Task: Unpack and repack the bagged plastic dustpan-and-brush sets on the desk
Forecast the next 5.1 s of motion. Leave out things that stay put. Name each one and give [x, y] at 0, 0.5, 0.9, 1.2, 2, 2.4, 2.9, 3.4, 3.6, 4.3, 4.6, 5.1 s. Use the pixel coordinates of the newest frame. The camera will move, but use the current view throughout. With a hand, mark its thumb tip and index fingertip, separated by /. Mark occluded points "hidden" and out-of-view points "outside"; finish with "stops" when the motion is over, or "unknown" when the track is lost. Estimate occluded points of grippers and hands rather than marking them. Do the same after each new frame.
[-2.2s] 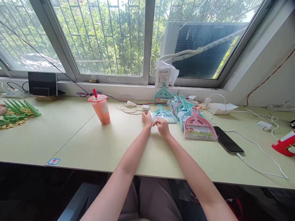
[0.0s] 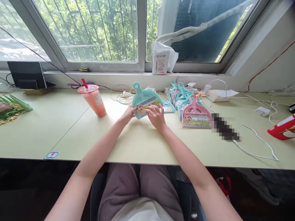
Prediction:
teal plastic dustpan: [146, 101] [146, 103] [137, 99] [142, 101] [146, 104] [140, 114] [140, 115] [144, 110] [146, 109] [149, 105] [151, 105] [148, 105]
teal hand brush: [146, 101] [146, 103] [138, 100] [142, 102] [146, 104] [140, 114] [141, 115] [144, 110] [146, 109] [149, 105] [151, 105] [148, 105]
colourful paper label: [148, 109] [147, 110] [141, 105] [145, 108] [149, 111] [147, 116] [147, 117] [150, 113] [152, 112] [153, 110] [156, 109] [153, 110]
clear plastic bag: [147, 103] [146, 105] [138, 101] [141, 102] [145, 106] [139, 115] [139, 116] [138, 112] [136, 111] [136, 106] [129, 96] [111, 105]
left hand: [140, 106]/[136, 106] [140, 108]/[135, 108] [133, 106]/[133, 105] [137, 109]/[137, 105] [133, 103]/[135, 106] [127, 102]/[130, 102] [131, 108]/[130, 109] [128, 105]/[132, 108] [134, 112]/[134, 115] [139, 114]/[139, 120] [127, 103]/[128, 108] [133, 103]/[138, 111]
right hand: [149, 114]/[144, 110] [144, 117]/[142, 118] [146, 113]/[144, 115] [151, 107]/[152, 109] [153, 108]/[156, 107] [150, 112]/[150, 109] [148, 113]/[149, 109] [152, 108]/[155, 106] [153, 107]/[157, 105] [156, 106]/[159, 104] [159, 105]/[161, 103] [156, 106]/[159, 105]

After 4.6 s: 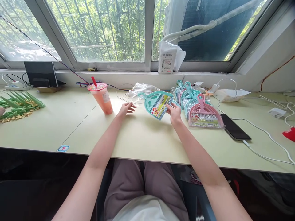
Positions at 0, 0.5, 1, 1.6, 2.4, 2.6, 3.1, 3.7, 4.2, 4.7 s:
teal plastic dustpan: [156, 103] [154, 104] [145, 103] [157, 106] [137, 111] [134, 124] [132, 124] [132, 122] [132, 119] [135, 115]
teal hand brush: [156, 103] [154, 104] [145, 104] [158, 106] [166, 106] [161, 119] [155, 124] [160, 128] [159, 130] [150, 121]
colourful paper label: [162, 107] [159, 108] [152, 117] [151, 128] stops
clear plastic bag: [136, 93] [118, 102] stops
left hand: [133, 101]/[134, 106] [139, 101]/[144, 109] [133, 98]/[136, 101] [153, 115]/[150, 105] [132, 99]/[134, 104] [136, 109]/[135, 111] [136, 109]/[136, 111] [134, 114]/[133, 112] [134, 111]/[131, 112] [138, 104]/[140, 106]
right hand: [165, 104]/[167, 102] [162, 105]/[165, 103] [153, 114]/[153, 112] [150, 111]/[155, 100] [166, 97]/[167, 102] [156, 108]/[161, 113] [152, 118]/[157, 120] [161, 121]/[161, 118] [159, 122]/[159, 121] [154, 113]/[155, 110]

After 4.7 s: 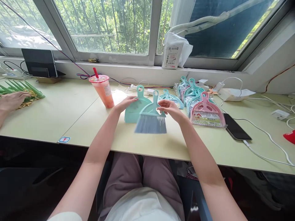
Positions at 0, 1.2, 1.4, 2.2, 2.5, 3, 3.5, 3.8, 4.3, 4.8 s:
teal plastic dustpan: [137, 110] [151, 121] [150, 119] [140, 97] [143, 97] [142, 98] [144, 98] [147, 97] [151, 99] [152, 99]
teal hand brush: [152, 117] [151, 120] [151, 117] [141, 97] [143, 97] [142, 98] [144, 98] [148, 97] [151, 99] [152, 98]
colourful paper label: [153, 123] [153, 123] [153, 123] [153, 123] [152, 126] [154, 128] [153, 109] [156, 103] stops
left hand: [141, 99]/[142, 101] [154, 110]/[143, 110] [149, 114]/[148, 114] [137, 100]/[136, 93] [139, 101]/[137, 93] [140, 102]/[138, 94] [140, 104]/[139, 95] [144, 106]/[143, 95] [148, 108]/[147, 97] [149, 108]/[147, 98]
right hand: [157, 108]/[157, 106] [151, 108]/[154, 109] [154, 104]/[155, 107] [151, 127]/[145, 113] [154, 129]/[147, 123] [158, 129]/[153, 125] [151, 110]/[152, 111] [155, 103]/[158, 107] [158, 106]/[158, 110] [157, 102]/[161, 104]

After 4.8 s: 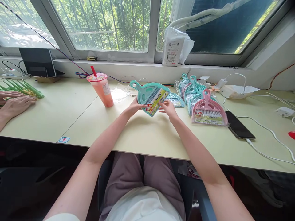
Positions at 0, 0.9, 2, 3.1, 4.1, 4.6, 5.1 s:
teal plastic dustpan: [152, 97] [155, 97] [152, 104] [152, 99] [153, 93] [157, 93] [158, 94]
teal hand brush: [152, 96] [155, 97] [152, 104] [152, 99] [153, 93] [157, 93] [158, 94]
clear plastic bag: [120, 94] [130, 90] [133, 94] [135, 80] [149, 83] [156, 87] [158, 91]
left hand: [149, 106]/[147, 96] [124, 96]/[130, 96] [137, 106]/[141, 106] [137, 99]/[145, 95] [145, 97]/[150, 95] [149, 101]/[155, 100] [156, 105]/[153, 98]
right hand: [157, 101]/[161, 103] [161, 101]/[162, 101] [158, 105]/[159, 105] [157, 101]/[158, 101] [158, 99]/[159, 100] [161, 99]/[169, 97] [162, 101]/[170, 99]

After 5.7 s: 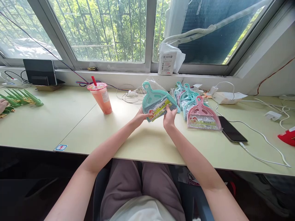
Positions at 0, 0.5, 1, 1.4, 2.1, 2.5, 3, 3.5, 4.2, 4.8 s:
left hand: [154, 115]/[152, 106] [157, 117]/[158, 113] [157, 112]/[156, 111] [157, 114]/[156, 111] [158, 116]/[160, 119] [150, 106]/[152, 105] [151, 109]/[151, 107] [152, 109]/[151, 106] [151, 109]/[150, 106] [153, 111]/[150, 106]
right hand: [168, 104]/[171, 103] [170, 103]/[171, 101] [170, 104]/[170, 103] [169, 105]/[170, 106] [161, 107]/[164, 101] [163, 107]/[165, 102] [159, 107]/[163, 104] [160, 106]/[163, 103] [157, 109]/[161, 105] [158, 109]/[161, 105]

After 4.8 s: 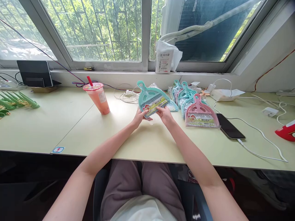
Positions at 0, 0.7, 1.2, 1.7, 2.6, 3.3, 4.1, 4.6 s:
teal plastic dustpan: [152, 100] [152, 100] [142, 100] [145, 103] [151, 102] [150, 100] [165, 107] [163, 103]
teal hand brush: [152, 100] [152, 100] [142, 99] [145, 102] [151, 102] [150, 100] [165, 107] [163, 103]
colourful paper label: [155, 106] [155, 107] [143, 105] [146, 108] [152, 110] [151, 107] [167, 114] [164, 109]
clear plastic bag: [152, 101] [152, 101] [142, 101] [145, 104] [151, 103] [150, 101] [165, 109] [164, 104]
left hand: [150, 110]/[148, 106] [150, 110]/[146, 106] [136, 106]/[138, 105] [138, 109]/[140, 111] [146, 110]/[148, 110] [143, 104]/[142, 105] [159, 112]/[156, 111] [158, 107]/[154, 105]
right hand: [156, 108]/[159, 104] [159, 106]/[158, 105] [163, 108]/[156, 101] [158, 104]/[154, 105] [162, 105]/[162, 101] [162, 105]/[162, 100] [168, 109]/[173, 107] [170, 106]/[175, 101]

